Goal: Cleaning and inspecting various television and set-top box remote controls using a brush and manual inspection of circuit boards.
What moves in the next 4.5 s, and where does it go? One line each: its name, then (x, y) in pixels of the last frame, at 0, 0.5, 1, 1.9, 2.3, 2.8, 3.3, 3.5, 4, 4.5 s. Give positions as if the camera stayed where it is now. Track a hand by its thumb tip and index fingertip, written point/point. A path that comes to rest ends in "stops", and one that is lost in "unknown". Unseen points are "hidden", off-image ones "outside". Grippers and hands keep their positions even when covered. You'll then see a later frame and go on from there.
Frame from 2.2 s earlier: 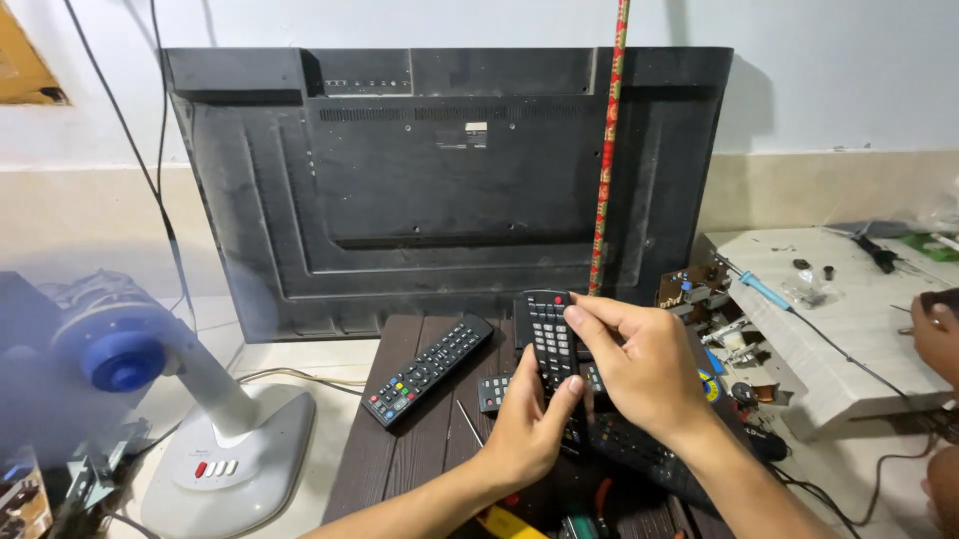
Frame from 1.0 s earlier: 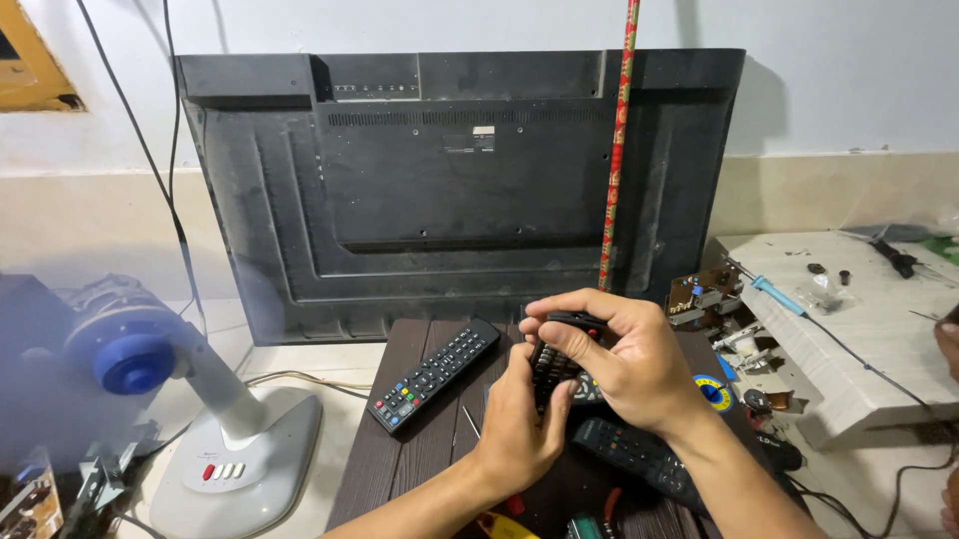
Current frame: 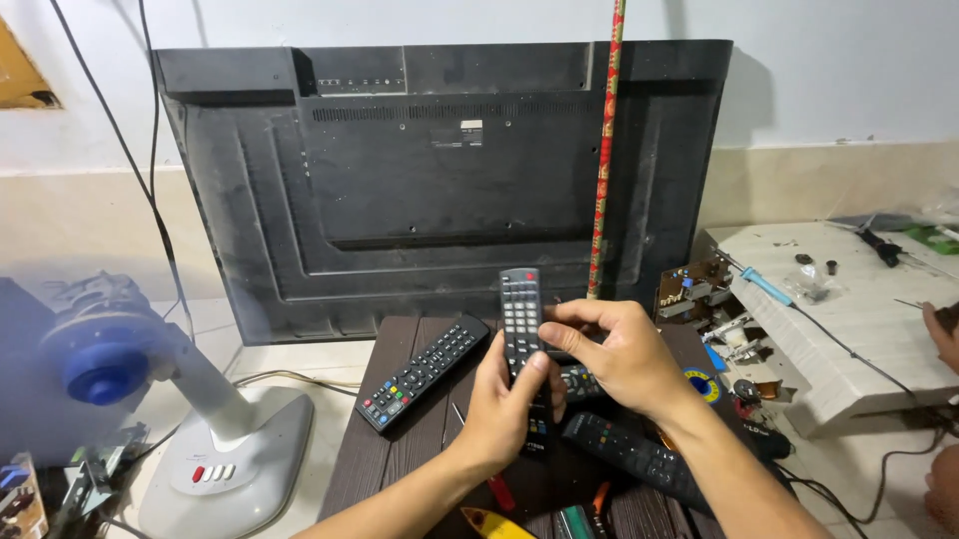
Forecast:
slim black remote with white number buttons: (526, 359) (501, 343) (506, 339) (536, 325) (571, 339) (556, 342) (544, 349) (491, 344) (495, 347) (507, 358)
yellow brush with red tip: (499, 526) (499, 526) (499, 526) (499, 526) (499, 526) (499, 526) (499, 526) (499, 526) (598, 398) (538, 355)
left hand: (542, 359)/(546, 339) (506, 331)/(510, 338) (498, 325)/(517, 301) (522, 331)/(395, 271) (542, 355)/(540, 333) (549, 353)/(498, 276) (493, 319)/(510, 297) (456, 309)/(509, 297) (452, 303)/(517, 323) (461, 315)/(529, 326)
right hand: (546, 338)/(540, 319) (533, 412)/(557, 448) (563, 376)/(540, 405) (608, 363)/(606, 329) (608, 374)/(610, 331) (602, 371)/(597, 343) (575, 384)/(581, 331) (542, 494)/(568, 452) (581, 425)/(582, 387) (544, 374)/(519, 373)

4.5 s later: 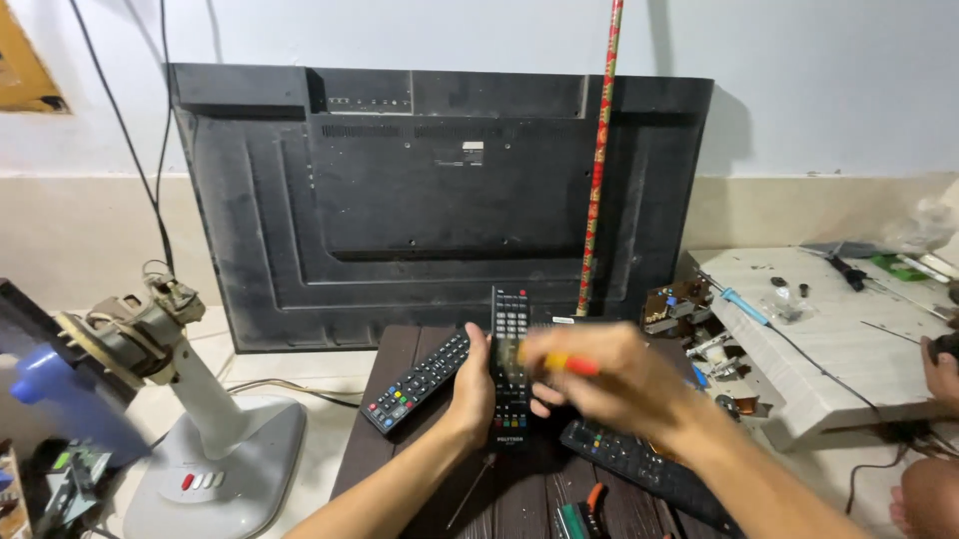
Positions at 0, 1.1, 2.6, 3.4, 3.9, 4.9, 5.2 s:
slim black remote with white number buttons: (511, 367) (526, 371) (509, 375) (511, 378) (513, 383) stops
yellow brush with red tip: (548, 359) (594, 402) (563, 420) (576, 456) (587, 433) (562, 491) (569, 479)
left hand: (468, 324)/(532, 336) (497, 327)/(546, 317) (480, 327)/(536, 306) (469, 331)/(541, 308) (469, 328)/(546, 313) (471, 334)/(545, 315) (471, 337)/(544, 316)
right hand: (551, 379)/(530, 376) (577, 410)/(561, 384) (549, 428)/(542, 404) (561, 477)/(535, 439) (567, 449)/(555, 432) (559, 512)/(537, 495) (560, 494)/(537, 470)

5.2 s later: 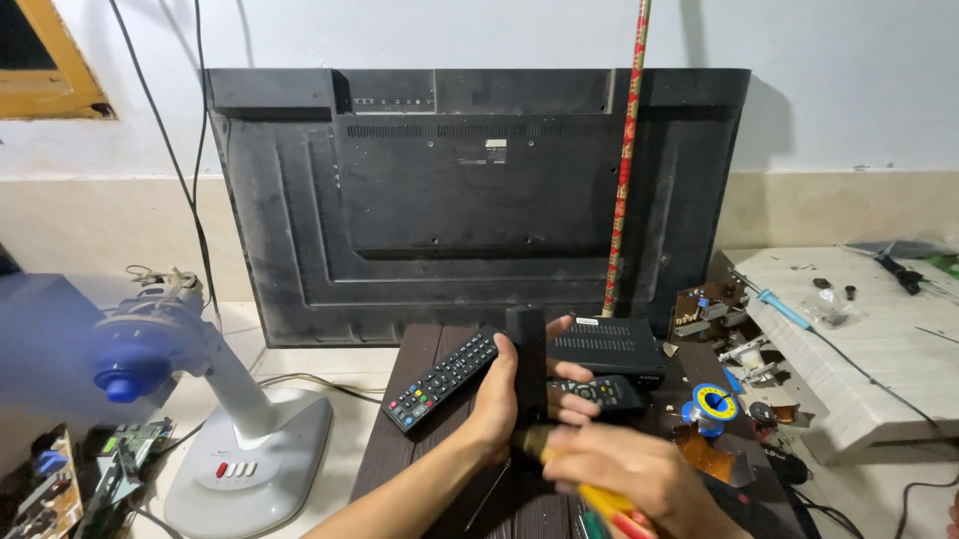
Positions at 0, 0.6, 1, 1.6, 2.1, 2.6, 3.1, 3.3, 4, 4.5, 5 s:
slim black remote with white number buttons: (526, 386) (535, 393) (554, 414) (452, 293) (456, 342) (441, 351) stops
wide black remote with colored bottom buttons: (445, 379) (445, 379) (445, 379) (445, 379) (445, 379) (464, 379) (542, 405) (566, 434) (559, 434) (556, 428) (568, 433)
yellow brush with red tip: (584, 482) (601, 476) (671, 433) (646, 482) (660, 471) (660, 470) (689, 450) (737, 433) (637, 498) (735, 437) (685, 440)
left hand: (489, 337)/(564, 318) (497, 335)/(572, 326) (534, 362)/(604, 355) (480, 306)/(448, 298) (468, 336)/(435, 333) (478, 388)/(453, 362) (588, 394)/(574, 362) (560, 354)/(615, 410) (560, 373)/(575, 430) (555, 359)/(600, 413) (572, 370)/(606, 368)
right hand: (576, 496)/(553, 471) (574, 484)/(563, 461) (644, 417)/(645, 410) (624, 456)/(628, 442) (638, 456)/(644, 444) (630, 445)/(632, 413) (649, 428)/(665, 423) (682, 407)/(699, 384) (612, 490)/(597, 463) (688, 405)/(699, 382) (648, 432)/(640, 403)

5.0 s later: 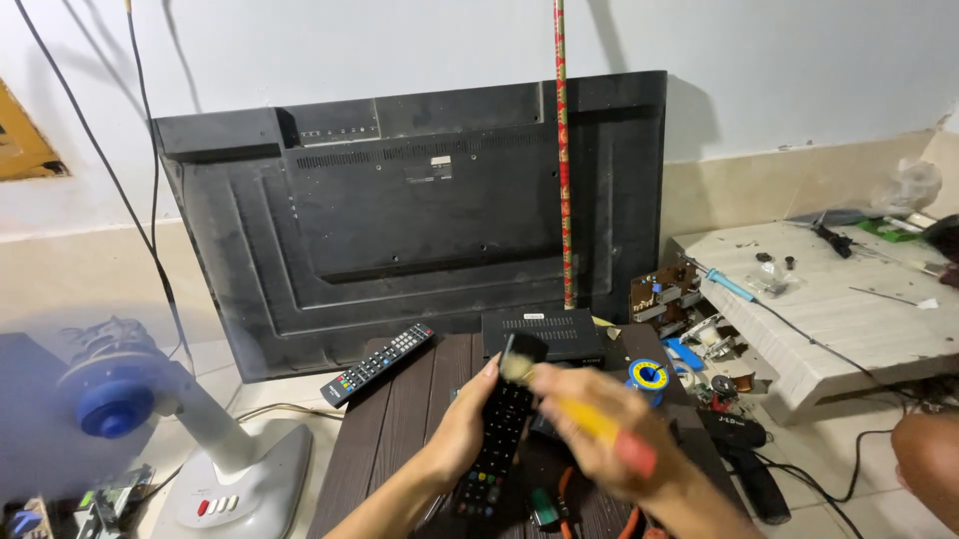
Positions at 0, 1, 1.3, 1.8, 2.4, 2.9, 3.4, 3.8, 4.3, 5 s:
wide black remote with colored bottom buttons: (501, 425) (496, 414) (493, 410) (483, 401) (476, 394) (478, 388) (476, 392) (498, 408) stops
yellow brush with red tip: (580, 413) (567, 462) (541, 495) (541, 463) (538, 485) (511, 537) (540, 459) (540, 489) (562, 459) (567, 476)
left hand: (490, 365)/(526, 360) (476, 361)/(509, 339) (472, 357)/(508, 340) (452, 346)/(500, 369) (439, 338)/(493, 361) (435, 337)/(492, 355) (436, 338)/(493, 363) (464, 350)/(511, 369) (463, 355)/(513, 365) (452, 347)/(514, 382)
right hand: (549, 411)/(538, 384) (526, 451)/(513, 435) (509, 477)/(490, 461) (506, 445)/(493, 424) (529, 478)/(512, 472) (484, 538)/(467, 516) (517, 448)/(494, 424) (514, 482)/(493, 465) (505, 444)/(510, 422) (551, 468)/(527, 444)

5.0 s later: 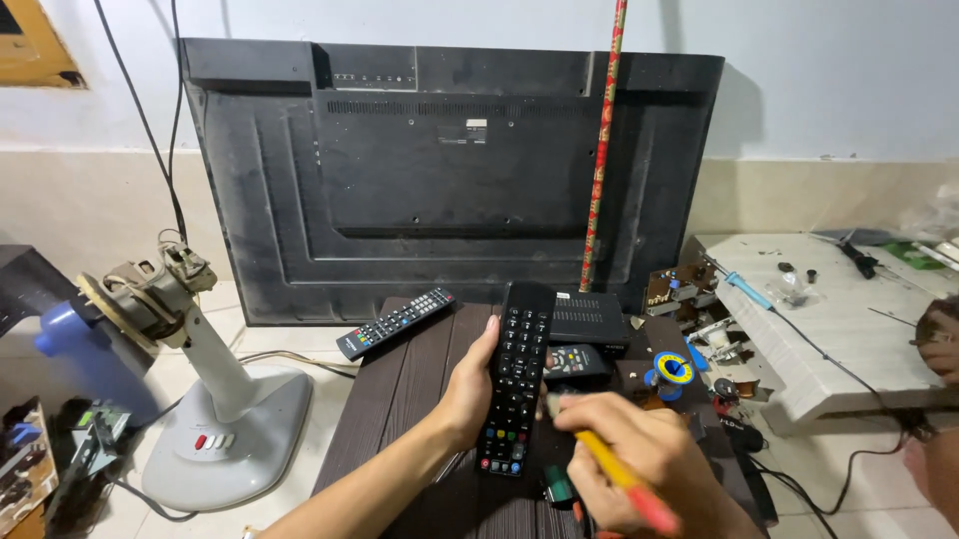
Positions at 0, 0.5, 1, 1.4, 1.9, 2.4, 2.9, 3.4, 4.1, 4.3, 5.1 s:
wide black remote with colored bottom buttons: (517, 379) (522, 382) (522, 379) (521, 376) (509, 367) (527, 383) (548, 411) (553, 422) (497, 366) (509, 375) (508, 373)
yellow brush with red tip: (607, 460) (603, 459) (620, 380) (598, 450) (591, 455) (588, 446) (718, 374) (682, 388) (595, 405) (623, 414) (544, 467)
left hand: (487, 316)/(546, 359) (499, 325)/(547, 356) (491, 318)/(554, 360) (474, 318)/(534, 331) (461, 308)/(532, 343) (496, 319)/(553, 361) (546, 350)/(594, 378) (553, 366)/(602, 382) (473, 315)/(525, 329) (485, 313)/(543, 346) (474, 316)/(538, 350)
right hand: (589, 450)/(569, 423) (549, 451)/(542, 436) (572, 375)/(585, 360) (543, 457)/(531, 434) (546, 427)/(536, 401) (537, 436)/(535, 431) (658, 316)/(667, 295) (620, 366)/(620, 343) (565, 425)/(567, 427) (563, 403)/(549, 367) (527, 480)/(509, 471)

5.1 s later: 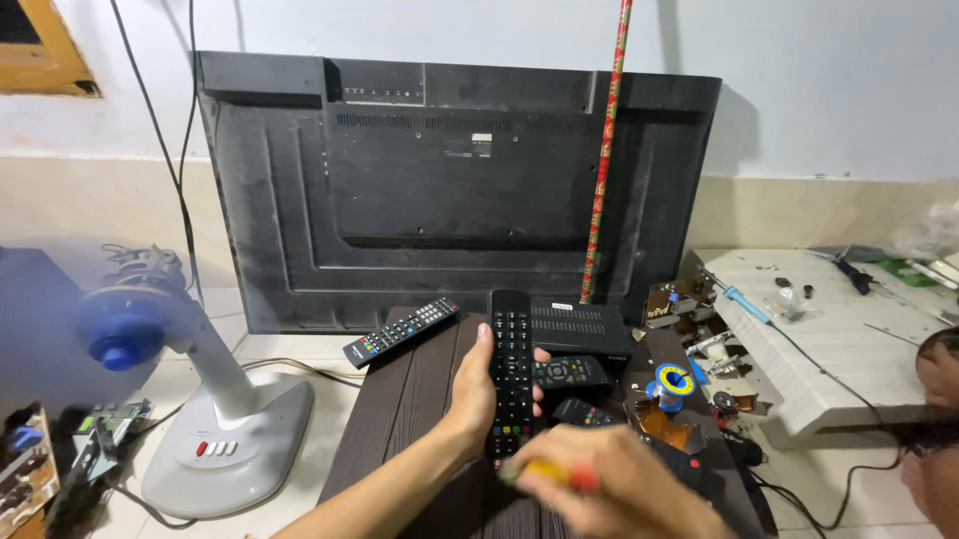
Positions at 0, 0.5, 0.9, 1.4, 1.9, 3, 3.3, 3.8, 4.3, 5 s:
wide black remote with colored bottom buttons: (511, 380) (453, 339) (480, 364) (451, 363) (376, 317) (290, 353) (358, 329) (384, 336) (331, 339) (337, 371)
yellow brush with red tip: (548, 472) (601, 410) (644, 433) (573, 493) (533, 472) (449, 421) (460, 465) (566, 452) (580, 427) (464, 381)
long black remote with red power button: (614, 433) (614, 433) (614, 433) (614, 433) (614, 433) (614, 433) (614, 433) (583, 430) (588, 439) (433, 445)
red-handled screwdriver: hidden (465, 435) (465, 435) (465, 435) (465, 435) (444, 442) (454, 468) (472, 510) stops
small green electronic component: (564, 493) (564, 493) (564, 493) (559, 513) (541, 505) (377, 498) stops
left hand: (478, 324)/(540, 358) (404, 290)/(466, 305) (461, 306)/(492, 325) (451, 333)/(464, 330) (366, 286)/(376, 251) (311, 312)/(287, 319) (357, 366)/(348, 348) (410, 372)/(370, 358) (350, 307)/(354, 331) (360, 346)/(356, 360)
right hand: (532, 485)/(514, 476) (558, 416)/(555, 397) (608, 446)/(598, 440) (585, 525)/(554, 491) (558, 492)/(543, 481) (456, 458)/(451, 425) (477, 480)/(467, 476) (573, 483)/(570, 450) (594, 465)/(588, 417) (470, 413)/(467, 374)

